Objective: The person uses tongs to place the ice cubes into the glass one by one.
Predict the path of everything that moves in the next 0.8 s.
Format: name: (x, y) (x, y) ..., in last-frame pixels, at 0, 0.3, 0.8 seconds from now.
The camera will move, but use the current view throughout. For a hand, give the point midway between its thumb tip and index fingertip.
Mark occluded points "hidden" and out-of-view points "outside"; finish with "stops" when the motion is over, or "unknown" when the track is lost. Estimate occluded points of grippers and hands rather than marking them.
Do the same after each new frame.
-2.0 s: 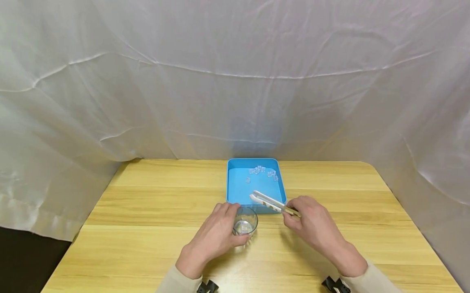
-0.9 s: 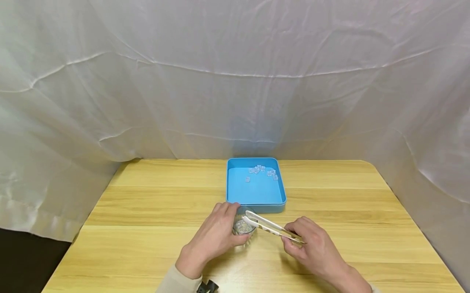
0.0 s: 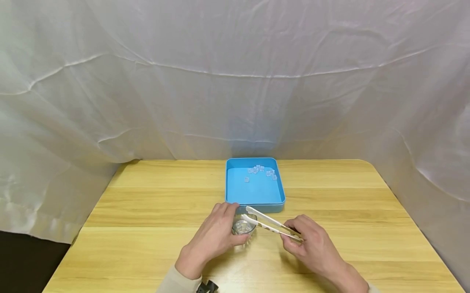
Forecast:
white-tipped metal tongs: (272, 225) (277, 215) hidden
right hand: (285, 232) (289, 222) unknown

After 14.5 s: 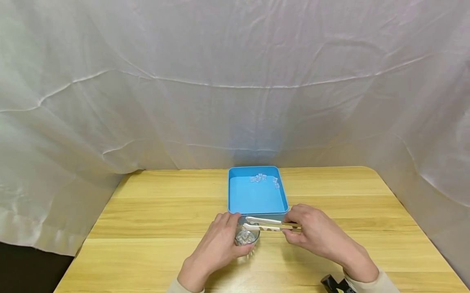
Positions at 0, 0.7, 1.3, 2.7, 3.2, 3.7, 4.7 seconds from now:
white-tipped metal tongs: (271, 225) (270, 225) (271, 221) (289, 198) (291, 197) (292, 197) hidden
right hand: (285, 229) (284, 230) (286, 226) (302, 206) (304, 206) (305, 208) unknown

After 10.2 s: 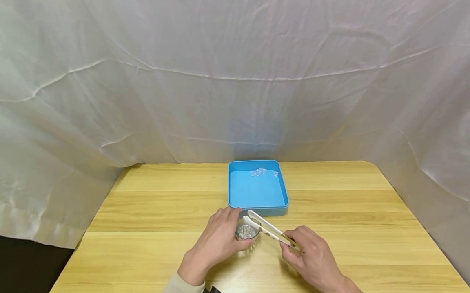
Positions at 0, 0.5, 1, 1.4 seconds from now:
white-tipped metal tongs: (273, 232) (276, 221) (280, 205) hidden
right hand: (284, 241) (287, 231) (290, 214) unknown

